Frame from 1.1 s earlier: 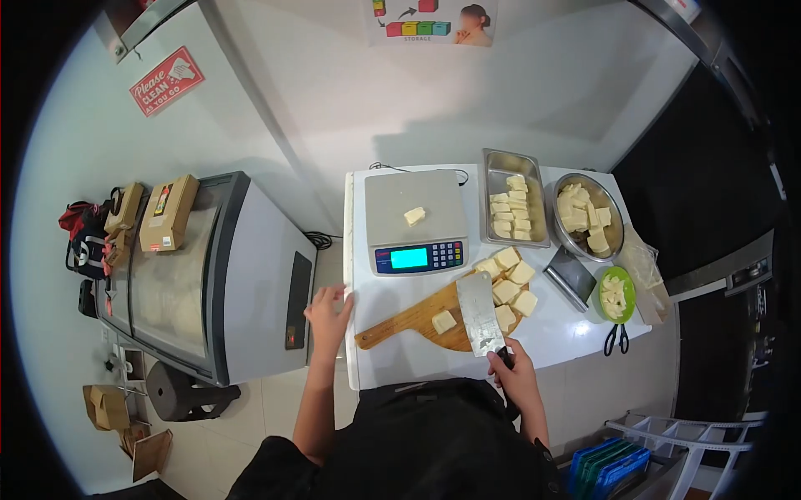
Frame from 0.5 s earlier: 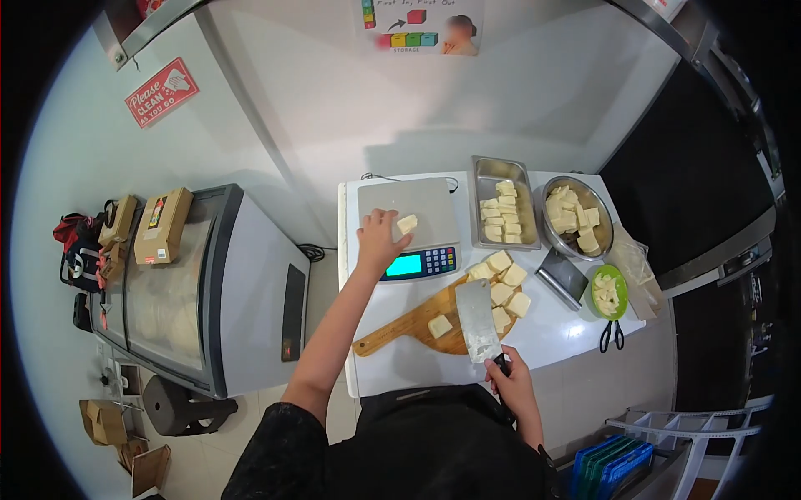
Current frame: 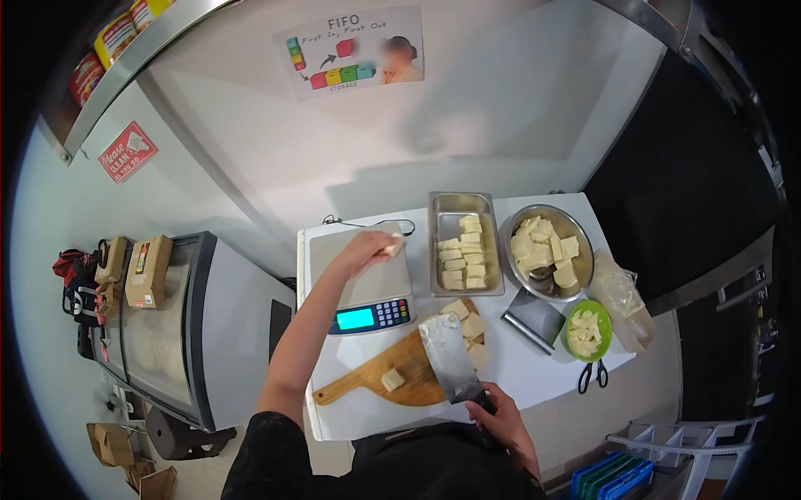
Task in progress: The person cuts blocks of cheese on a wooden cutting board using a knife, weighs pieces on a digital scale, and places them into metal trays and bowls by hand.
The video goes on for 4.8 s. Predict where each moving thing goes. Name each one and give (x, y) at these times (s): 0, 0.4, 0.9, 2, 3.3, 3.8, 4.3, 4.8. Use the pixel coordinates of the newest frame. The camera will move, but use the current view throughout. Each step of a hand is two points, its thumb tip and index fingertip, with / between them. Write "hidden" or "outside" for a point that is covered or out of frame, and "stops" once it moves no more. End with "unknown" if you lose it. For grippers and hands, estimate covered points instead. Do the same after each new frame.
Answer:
steel cleaver with black handle: (452, 365) (496, 338) (498, 345) (510, 424) (601, 338) (604, 313) (608, 289) (608, 285)
small rectangular cheese piece: (394, 246) (457, 223) (451, 233) stops
small square cheese piece: (393, 379) (393, 379) (393, 379) (432, 348) hidden hidden hidden hidden
left hand: (395, 242)/(396, 244) (456, 232)/(460, 215) (449, 252)/(448, 231) (436, 354)/(429, 336) (564, 281)/(580, 264) (564, 277)/(573, 265) (566, 272)/(575, 256) (563, 269)/(576, 249)
right hand: (467, 405)/(471, 386) (515, 378)/(512, 360) (520, 374)/(516, 361) (506, 458)/(511, 446) (607, 369)/(604, 362) (612, 340)/(608, 337) (615, 316)/(614, 311) (615, 310)/(615, 303)

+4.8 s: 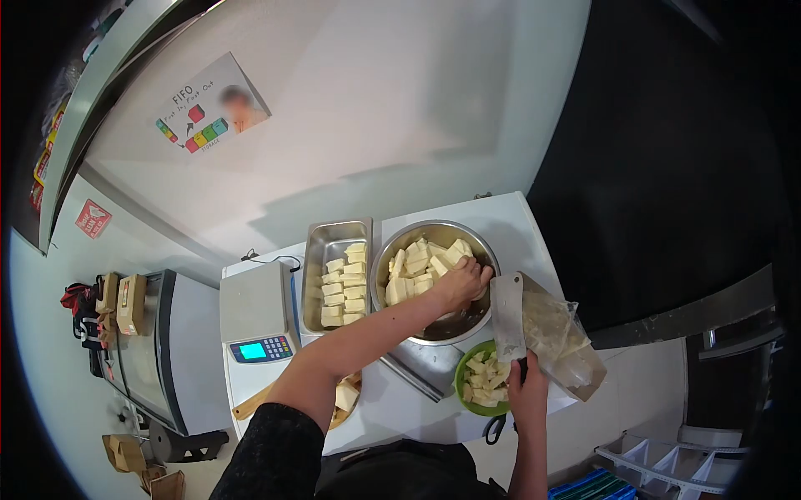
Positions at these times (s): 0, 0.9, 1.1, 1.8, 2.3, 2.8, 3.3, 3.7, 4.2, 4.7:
steel cleaver with black handle: (511, 327) (506, 331) (506, 334) (500, 351) (502, 358) (413, 366) (299, 411) (287, 422) (266, 413) (266, 411)
cheese chunk with rounded edge: hidden (462, 321) (458, 323) (447, 329) (452, 328) (294, 382) (269, 396) stops
left hand: (466, 298)/(482, 274) (449, 330)/(473, 306) (445, 334)/(465, 312) (469, 331)/(458, 315) (467, 347)/(459, 321) (289, 368)/(311, 376) (280, 409)/(267, 383) (276, 417)/(260, 390) stops
right hand: (514, 364)/(523, 351) (508, 369)/(515, 358) (506, 371)/(514, 361) (500, 385)/(500, 378) (504, 391)/(501, 387) (425, 401)/(425, 394) (308, 439)/(315, 440) (292, 450)/(300, 453) (277, 445)/(282, 444) (277, 443)/(282, 442)

